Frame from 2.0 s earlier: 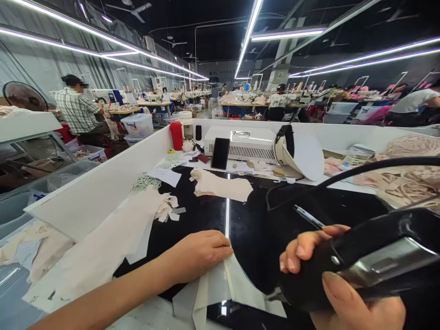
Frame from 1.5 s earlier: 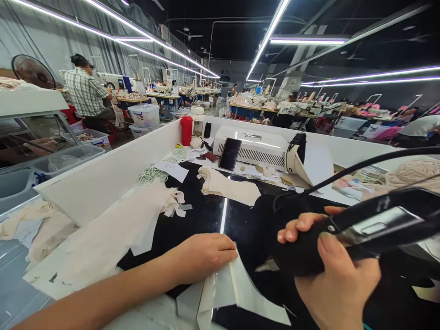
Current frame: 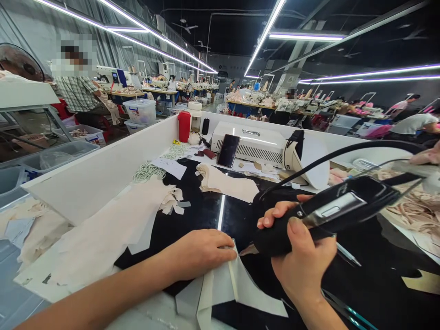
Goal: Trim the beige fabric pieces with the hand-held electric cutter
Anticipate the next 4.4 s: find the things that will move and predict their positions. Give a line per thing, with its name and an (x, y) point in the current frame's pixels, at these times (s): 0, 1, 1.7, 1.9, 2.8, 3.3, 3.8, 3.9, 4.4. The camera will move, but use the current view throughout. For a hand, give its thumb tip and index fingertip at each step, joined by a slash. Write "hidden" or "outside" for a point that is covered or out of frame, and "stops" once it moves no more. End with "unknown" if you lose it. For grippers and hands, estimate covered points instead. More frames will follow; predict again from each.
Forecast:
black hand-held electric cutter: (323, 215) (333, 222) (333, 227) (347, 235) (437, 304) (435, 296) (376, 263) (375, 263) (366, 250)
left hand: (227, 253)/(233, 259) (230, 266)/(232, 273) (228, 270)/(233, 275) (227, 271)/(234, 276) (237, 288)/(245, 296) (230, 293)/(243, 301) (227, 290)/(243, 300) stops
right hand: (282, 212)/(299, 201) (289, 218)/(304, 205) (285, 223)/(300, 211) (296, 228)/(310, 213) (367, 286)/(369, 259) (353, 279)/(360, 254) (307, 253)/(326, 237) (307, 251)/(326, 236) (302, 242)/(318, 227)

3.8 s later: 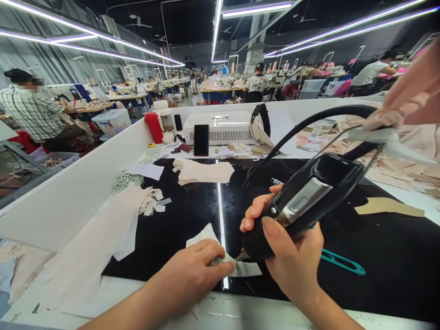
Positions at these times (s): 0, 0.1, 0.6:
black hand-held electric cutter: (302, 204) (302, 204) (295, 195)
right hand: (256, 212)/(271, 195) (256, 211)/(271, 194) (252, 204)/(266, 189)

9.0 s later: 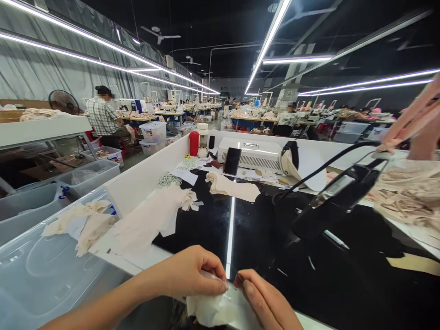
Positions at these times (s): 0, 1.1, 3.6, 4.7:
beige fabric piece: (221, 307) (217, 298) (224, 248) (231, 192)
left hand: (224, 294)/(223, 294) (219, 279)/(220, 282) (225, 240)/(224, 249) (220, 179)/(216, 177)

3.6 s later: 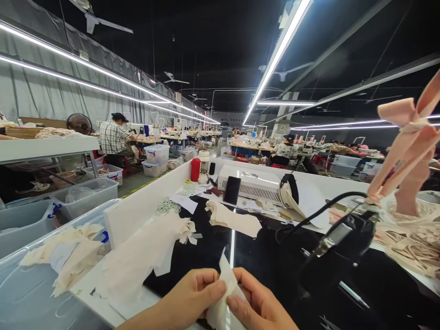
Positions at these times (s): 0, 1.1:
beige fabric piece: (225, 295) (233, 223)
left hand: (228, 285)/(225, 297) (221, 207)/(217, 205)

